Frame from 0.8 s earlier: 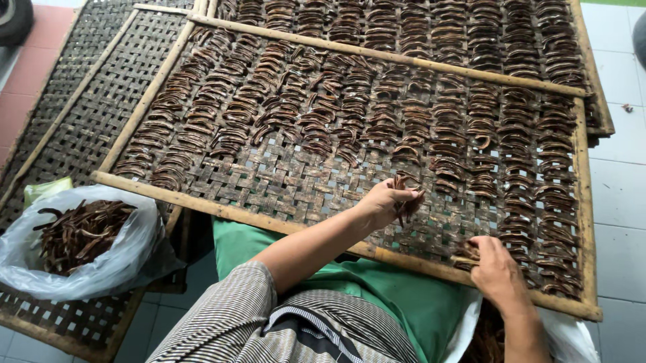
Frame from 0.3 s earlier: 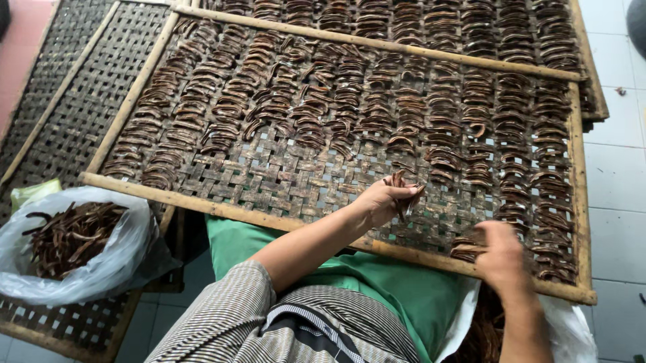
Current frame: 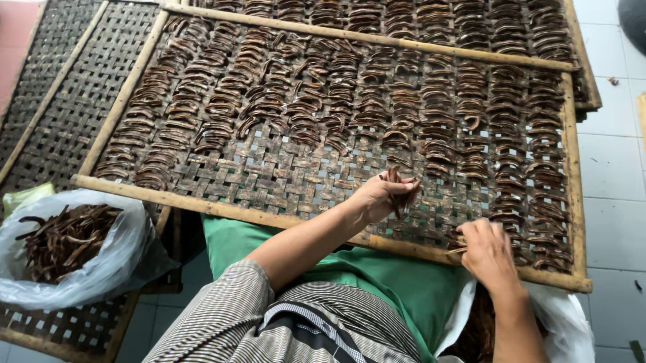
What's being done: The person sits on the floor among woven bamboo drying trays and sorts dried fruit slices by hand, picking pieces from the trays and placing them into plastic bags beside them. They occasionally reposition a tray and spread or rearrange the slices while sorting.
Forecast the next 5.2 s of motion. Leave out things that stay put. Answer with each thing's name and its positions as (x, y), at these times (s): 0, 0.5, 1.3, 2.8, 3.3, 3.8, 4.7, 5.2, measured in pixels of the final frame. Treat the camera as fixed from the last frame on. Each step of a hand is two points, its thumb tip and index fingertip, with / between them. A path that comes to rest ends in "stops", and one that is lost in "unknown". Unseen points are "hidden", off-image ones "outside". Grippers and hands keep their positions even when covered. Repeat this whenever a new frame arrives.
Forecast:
bunch of dried brown fruit slices: (400, 192) (410, 185) (224, 160) hidden hidden hidden hidden hidden
small bunch of curved dried fruit slices: (457, 245) (471, 254) (471, 254) (471, 254) (471, 254) (471, 254) (473, 227) (474, 211)
left hand: (408, 184)/(407, 177) (415, 183)/(407, 174) (212, 160)/(231, 161) unknown
right hand: (475, 245)/(462, 227) (425, 193)/(436, 185) (221, 176)/(222, 142) (271, 175)/(267, 161) (382, 185)/(383, 170) (507, 219)/(514, 210) (537, 235)/(541, 230) (479, 221)/(483, 215)

